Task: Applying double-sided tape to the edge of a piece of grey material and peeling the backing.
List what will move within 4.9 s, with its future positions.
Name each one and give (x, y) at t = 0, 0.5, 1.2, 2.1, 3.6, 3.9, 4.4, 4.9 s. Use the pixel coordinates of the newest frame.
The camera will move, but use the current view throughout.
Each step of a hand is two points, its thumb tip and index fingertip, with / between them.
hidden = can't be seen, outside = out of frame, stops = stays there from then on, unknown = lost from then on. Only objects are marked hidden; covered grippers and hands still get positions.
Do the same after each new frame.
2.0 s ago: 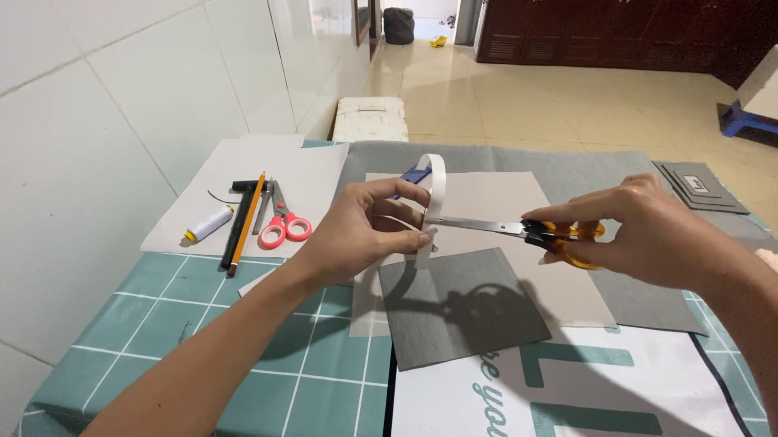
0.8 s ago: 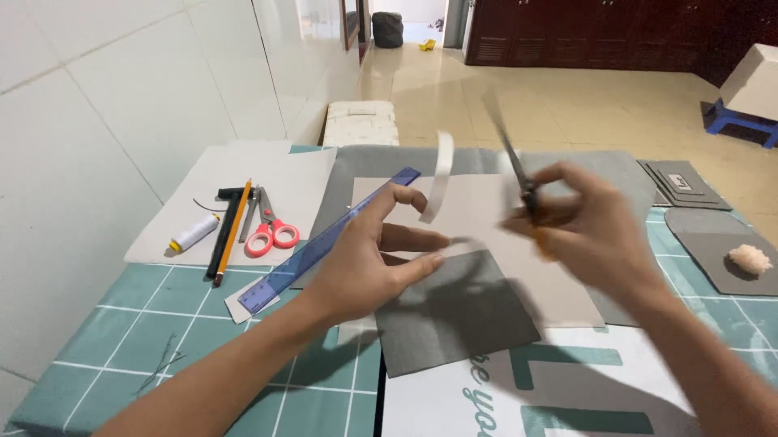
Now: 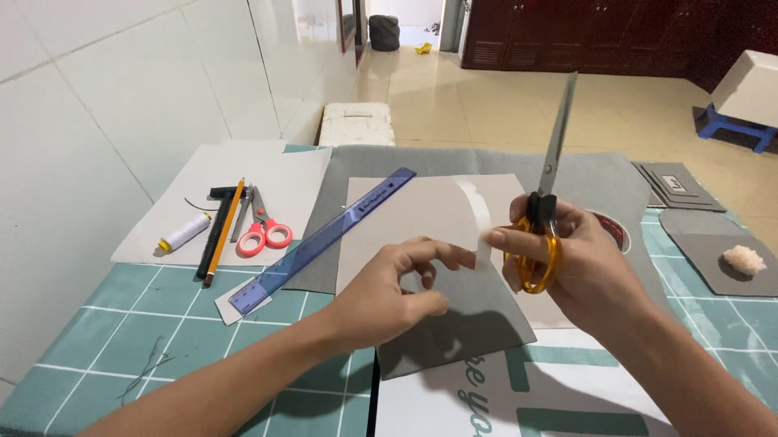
orange-handled scissors: (542, 206) (512, 225) (465, 259) (452, 282) stops
white tape strip: (479, 218) (446, 207) (382, 173) (397, 194) (391, 185) (390, 185) (389, 184) (377, 173)
left hand: (442, 302)/(475, 267) (450, 253)/(451, 249) (389, 195)/(377, 183) (396, 207)/(387, 191) (392, 204)/(387, 185) (394, 203)/(386, 186) (385, 188)/(387, 189) (375, 182)/(380, 185)
right hand: (494, 235)/(512, 222) (466, 266)/(483, 248) (450, 288)/(431, 271) (425, 309)/(422, 287) (422, 307)/(438, 309) (424, 308)/(438, 312) (421, 305)/(452, 319) (432, 310)/(432, 313)

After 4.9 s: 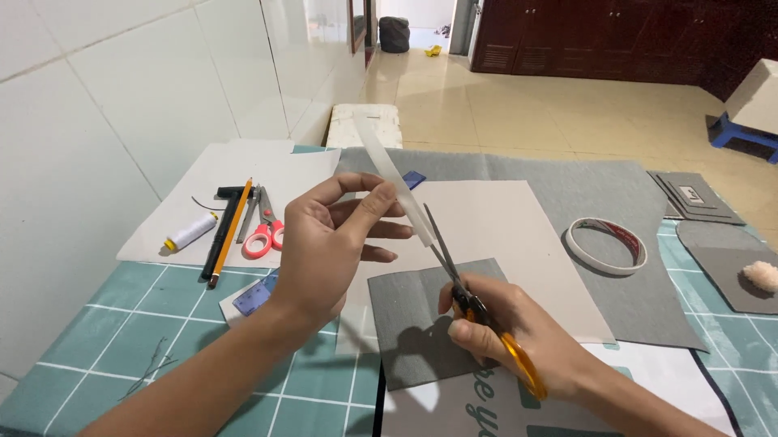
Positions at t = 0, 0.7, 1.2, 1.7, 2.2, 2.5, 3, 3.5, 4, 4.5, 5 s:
white tape strip: (393, 178) (419, 199) (427, 210) (427, 210) (424, 205) (422, 202) (420, 195) (408, 198) (403, 192) (412, 204) (406, 194)
left hand: (391, 187)/(395, 190) (424, 217)/(425, 226) (431, 226)/(430, 235) (430, 226)/(431, 236) (431, 226)/(431, 235) (431, 225)/(431, 236) (429, 226)/(428, 232) (407, 201)/(411, 203) (404, 198)/(405, 196) (403, 201)/(406, 199) (406, 205)/(400, 195)
right hand: (446, 321)/(444, 323) (441, 316)/(447, 313) (436, 313)/(447, 312) (431, 314)/(450, 319) (433, 314)/(440, 307) (433, 315)/(442, 312) (432, 318)/(454, 321) (433, 318)/(463, 330) (439, 308)/(452, 324) (444, 324)/(442, 312) (442, 319)/(440, 310)

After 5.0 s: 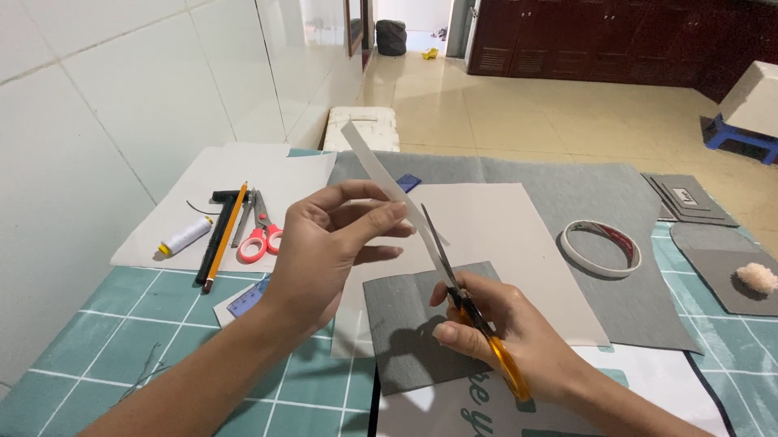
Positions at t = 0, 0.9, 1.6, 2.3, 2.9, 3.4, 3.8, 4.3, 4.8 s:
white tape strip: (399, 198) (419, 219) (426, 222) (428, 223) (423, 221) (414, 222) (415, 223) (419, 230) (403, 224)
left hand: (399, 209)/(394, 199) (426, 238)/(424, 228) (431, 243)/(413, 207) (433, 243)/(416, 212) (427, 230)/(420, 220) (401, 206)/(406, 209) (399, 204)/(408, 209) (403, 207)/(410, 213) (380, 196)/(386, 199)
right hand: (436, 323)/(434, 314) (427, 319)/(428, 309) (427, 315)/(429, 301) (428, 313)/(426, 299) (425, 316)/(437, 318) (423, 318)/(448, 331) (422, 323)/(453, 333) (425, 321)/(448, 339) (426, 326)/(442, 331)

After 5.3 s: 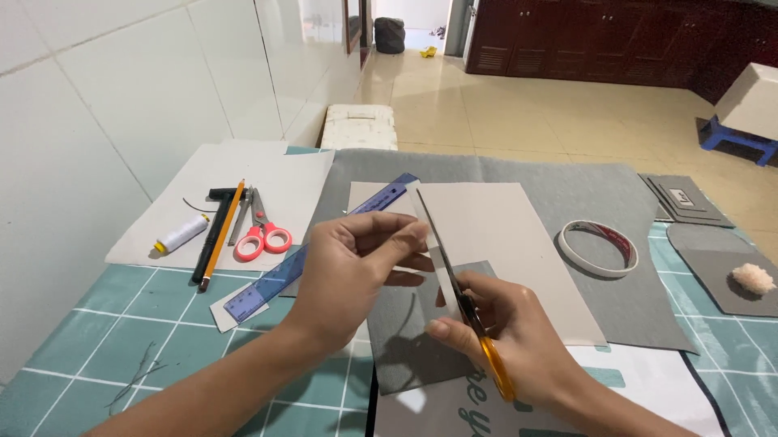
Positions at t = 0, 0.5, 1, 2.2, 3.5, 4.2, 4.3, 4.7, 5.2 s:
white tape strip: (435, 252) (439, 257) (439, 257) (440, 255) (425, 257) (425, 261) (421, 260) (426, 260) (445, 281)
left hand: (424, 227)/(429, 238) (428, 234)/(433, 237) (426, 231)/(434, 233) (425, 230)/(435, 231) (403, 208)/(410, 214) (401, 203)/(408, 212) (397, 200)/(404, 210) (403, 206)/(408, 211) (432, 235)/(437, 241)
right hand: (425, 319)/(437, 323) (422, 317)/(426, 307) (424, 315)/(436, 312) (426, 315)/(449, 334) (420, 321)/(456, 338) (428, 323)/(453, 336) (426, 331)/(442, 334) (427, 334)/(437, 331) (426, 317)/(438, 322)

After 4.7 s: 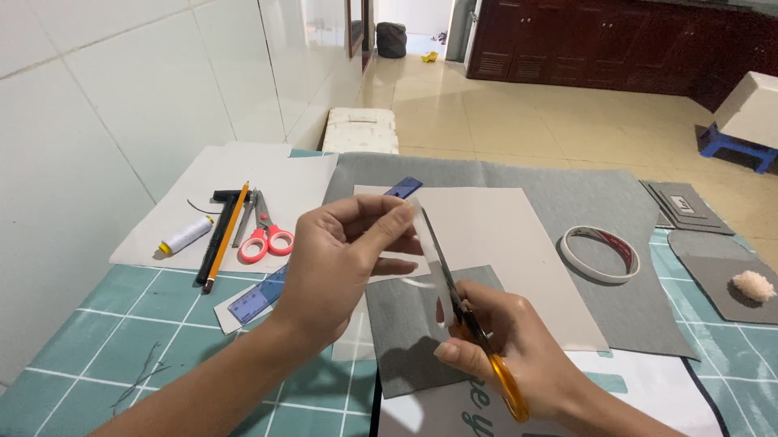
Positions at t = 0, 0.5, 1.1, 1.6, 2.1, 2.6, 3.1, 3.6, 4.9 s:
orange-handled scissors: (461, 307) (469, 304) (467, 301) (469, 303) (467, 299) (484, 287) (506, 264) (510, 263) (501, 271)
white tape strip: (434, 265) (452, 286) (450, 285) (451, 286) (451, 286) (490, 261) (515, 234) (514, 230) (496, 242)
white tape strip: hidden hidden hidden hidden hidden (441, 295) (232, 243) outside outside
left hand: (412, 211)/(416, 215) (440, 239)/(445, 246) (436, 239)/(444, 245) (435, 237)/(442, 243) (435, 236)/(439, 241) (431, 230)/(434, 237) (145, 219)/(184, 198) outside outside
right hand: (434, 338)/(443, 335) (433, 321)/(444, 326) (430, 327)/(458, 292) (432, 327)/(440, 306) (432, 326)/(459, 314) (452, 310)/(472, 293) (477, 275)/(499, 260) (479, 275)/(503, 264) (469, 294)/(485, 276)

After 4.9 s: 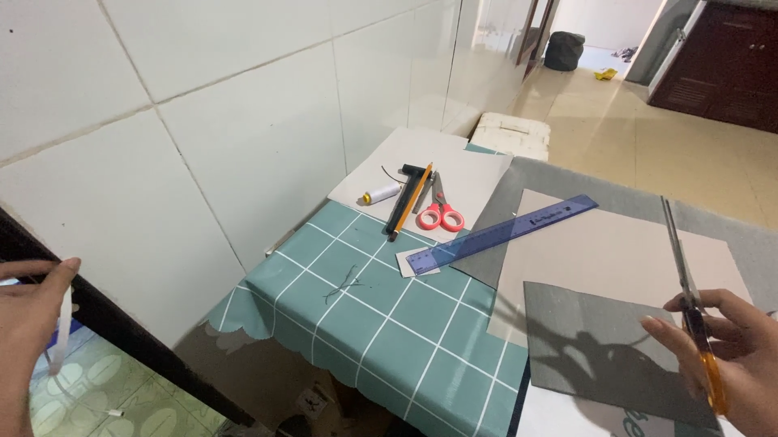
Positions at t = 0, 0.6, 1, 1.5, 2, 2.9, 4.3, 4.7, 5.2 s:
orange-handled scissors: (692, 316) (677, 317) (755, 301) (758, 325) (771, 324) stops
white tape strip: (693, 285) (692, 264) outside outside (771, 276) (666, 281) (606, 388) (600, 403) (593, 402)
square of grey material: (604, 344) (604, 344) (604, 344) (616, 348) (621, 360) stops
left hand: (70, 258)/(50, 267) (133, 207)/(53, 240) (599, 283)/(613, 232) (586, 355)/(608, 296) (659, 272)/(682, 230) (640, 275)/(630, 272) (549, 353)/(531, 360) (538, 365)/(519, 366) (532, 368)/(508, 362)
right hand: (640, 326)/(664, 316) (628, 333)/(675, 313) (711, 329)/outside (770, 347)/outside (755, 305)/(735, 304) (698, 318)/(674, 288) (684, 419)/outside (675, 435)/outside (666, 436)/outside

